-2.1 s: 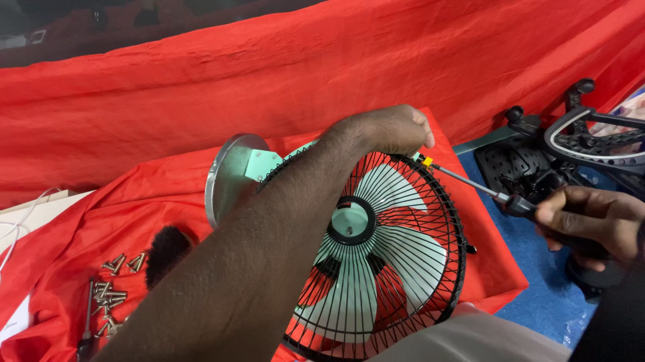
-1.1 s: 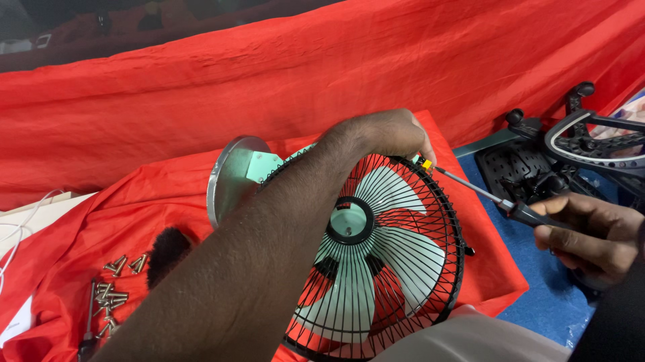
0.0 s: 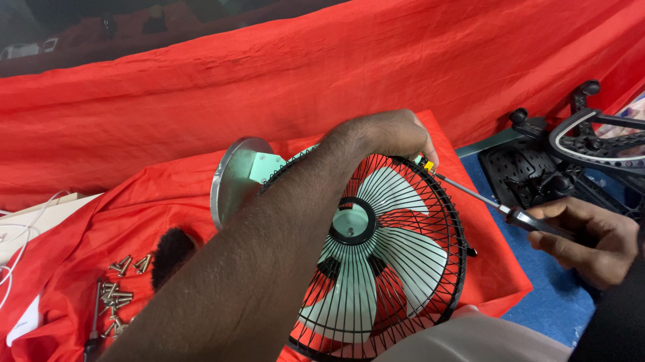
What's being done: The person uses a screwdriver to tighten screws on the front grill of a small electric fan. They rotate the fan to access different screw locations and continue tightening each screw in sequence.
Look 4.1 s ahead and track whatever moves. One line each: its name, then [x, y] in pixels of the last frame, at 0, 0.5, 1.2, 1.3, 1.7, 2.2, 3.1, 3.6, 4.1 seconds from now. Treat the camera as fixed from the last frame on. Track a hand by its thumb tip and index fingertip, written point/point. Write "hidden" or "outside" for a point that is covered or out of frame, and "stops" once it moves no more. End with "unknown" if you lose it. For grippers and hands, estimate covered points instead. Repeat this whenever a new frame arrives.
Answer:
black-handled screwdriver: [523, 219] [520, 220] [461, 174] [460, 172] [460, 171] [504, 227] [509, 230] [517, 226] [512, 218]
left hand: [432, 159]/[435, 162] [426, 155]/[436, 160] [413, 154]/[437, 158] [412, 153]/[436, 158] [409, 154]/[436, 159] [417, 154]/[421, 158] [424, 155]/[432, 159] [423, 156]/[433, 159] [428, 157]/[420, 162]
right hand: [538, 239]/[532, 218] [532, 237]/[527, 220] [439, 167]/[440, 181] [437, 167]/[440, 180] [433, 171]/[436, 177] [518, 232]/[492, 240] [532, 233]/[501, 239] [542, 226]/[507, 239] [526, 229]/[507, 216]

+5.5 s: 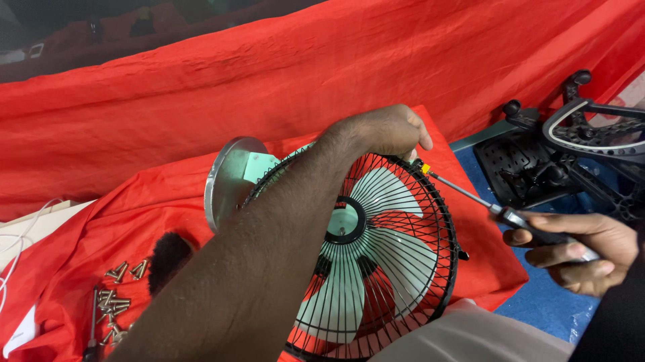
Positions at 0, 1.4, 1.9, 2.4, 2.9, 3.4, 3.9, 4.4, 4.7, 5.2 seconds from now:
black-handled screwdriver: [511, 218] [513, 209] [518, 211] [521, 197] [512, 211] [509, 215] [510, 205] [508, 209] [510, 209] [510, 200]
left hand: [410, 155]/[428, 148] [407, 148]/[423, 146] [407, 147]/[422, 147] [408, 151]/[425, 145] [411, 142]/[425, 142] [406, 145]/[424, 141] stops
right hand: [537, 215]/[535, 237] [516, 224]/[515, 207] [544, 223]/[526, 214] [538, 217]/[533, 192] [525, 221]/[510, 220] [525, 210]/[509, 223] [516, 222]/[518, 201] [527, 217]/[523, 225] [516, 227]/[521, 208] [529, 220]/[516, 208]

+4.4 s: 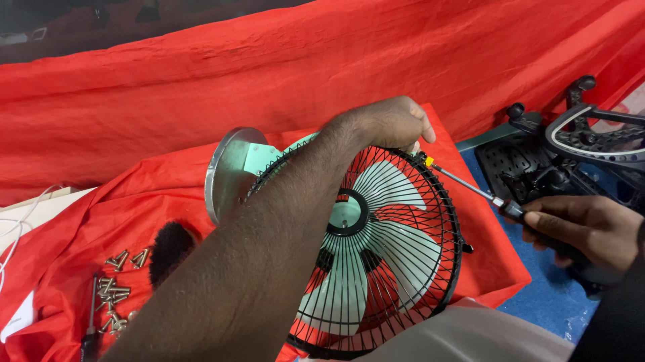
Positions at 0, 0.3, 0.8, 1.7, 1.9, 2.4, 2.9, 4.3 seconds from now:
right hand: [533, 218]/[528, 226] [522, 228]/[527, 210] [535, 222]/[522, 209] [533, 216]/[525, 223] [536, 212]/[529, 223] [529, 232]/[527, 224] [529, 204]/[519, 222] [512, 225]/[504, 230]

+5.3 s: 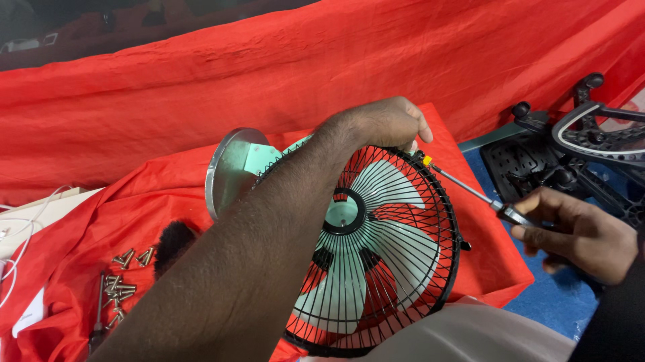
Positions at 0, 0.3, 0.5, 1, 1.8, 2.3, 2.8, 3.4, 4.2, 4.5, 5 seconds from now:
black-handled screwdriver: [512, 215] [508, 218] [512, 214] [512, 216] [514, 214] [498, 218] [470, 191] [465, 179] [489, 141] [497, 125] [502, 122]
small yellow clip with screw: [427, 160] [427, 160] [427, 161] [429, 161] [428, 161] [421, 169] [421, 169] [434, 179] [448, 151] [453, 152] [464, 129]
left hand: [405, 148]/[427, 140] [407, 147]/[426, 141] [409, 147]/[428, 140] [410, 145]/[427, 140] [408, 146]/[428, 140] [416, 142]/[431, 140] [416, 144]/[432, 142] [412, 148]/[421, 145] [440, 134]/[439, 136] [444, 132]/[437, 137] [466, 128]/[447, 139]
right hand: [516, 229]/[516, 217] [527, 223]/[512, 226] [516, 238]/[518, 217] [520, 237]/[514, 218] [521, 233]/[518, 214] [508, 218]/[501, 227] [448, 187]/[446, 202] [441, 171]/[432, 176] [459, 134]/[447, 150] [469, 133]/[460, 145] [473, 118]/[463, 132]

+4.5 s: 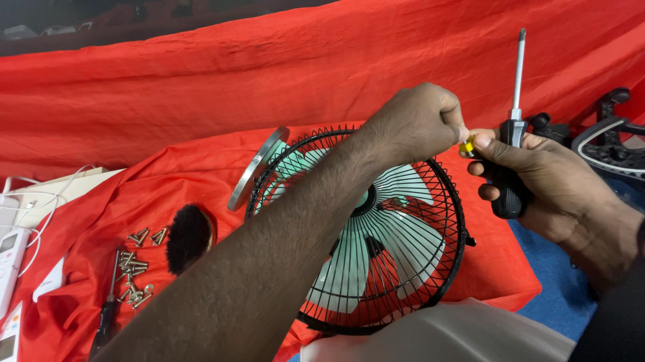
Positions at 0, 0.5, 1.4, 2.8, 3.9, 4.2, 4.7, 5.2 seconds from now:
black-handled screwdriver: [514, 131] [519, 127] [512, 137] [483, 178] [491, 160] [488, 160] stops
small yellow clip with screw: [468, 147] [479, 122] [474, 126] [453, 112] [458, 160] [457, 157] [459, 162] [452, 164]
mint-green plastic handle: hidden hidden hidden hidden hidden hidden [401, 128] [422, 145]
left hand: [460, 135]/[453, 140] [483, 130]/[463, 140] [467, 130]/[447, 137] [441, 115]/[438, 121] [382, 142]/[364, 149] [383, 147]/[365, 158] [388, 125]/[372, 133] [412, 144]/[414, 140]
right hand: [486, 137]/[476, 148] [490, 122]/[479, 136] [469, 148]/[467, 145] [462, 188]/[462, 190] [456, 172]/[459, 167] [457, 172]/[457, 166] [456, 175]/[456, 169] [456, 172]/[452, 163]

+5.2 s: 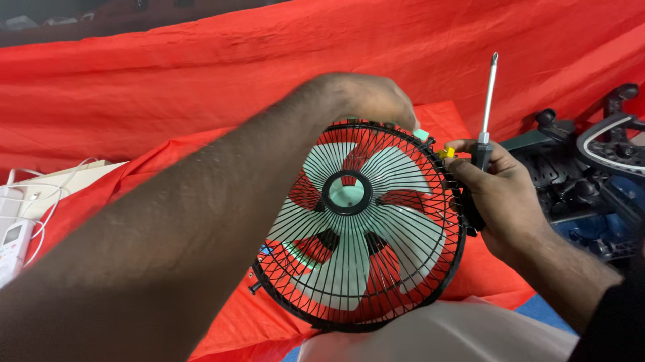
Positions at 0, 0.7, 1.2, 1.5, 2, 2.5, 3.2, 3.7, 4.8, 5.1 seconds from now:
black-handled screwdriver: [483, 146] [472, 147] [463, 151] [465, 146] [464, 149] [464, 151] [475, 159] [505, 225] [504, 220] [502, 217]
small yellow clip with screw: [448, 153] [434, 151] [433, 150] [433, 149] [434, 150] [430, 149] [433, 153] [432, 151] [429, 156] [428, 155]
mint-green plastic handle: [418, 134] [392, 127] [421, 142] [422, 143] [425, 144] [423, 145] hidden hidden [405, 142] [403, 141]
left hand: [408, 133]/[411, 129] [413, 140]/[418, 138] [416, 135]/[414, 132] [417, 138]/[409, 137] [413, 141]/[413, 146] [415, 141]/[413, 148] [429, 152]/[423, 144] [427, 152]/[422, 147] [425, 155]/[417, 147] [423, 151]/[420, 145]
right hand: [453, 160]/[449, 152] [441, 153]/[433, 155] [442, 153]/[432, 158] [442, 150]/[436, 159] [444, 153]/[435, 158] [441, 151]/[430, 155] [464, 177]/[451, 165] [520, 247]/[531, 236] [527, 242]/[529, 247] [512, 247]/[527, 237]

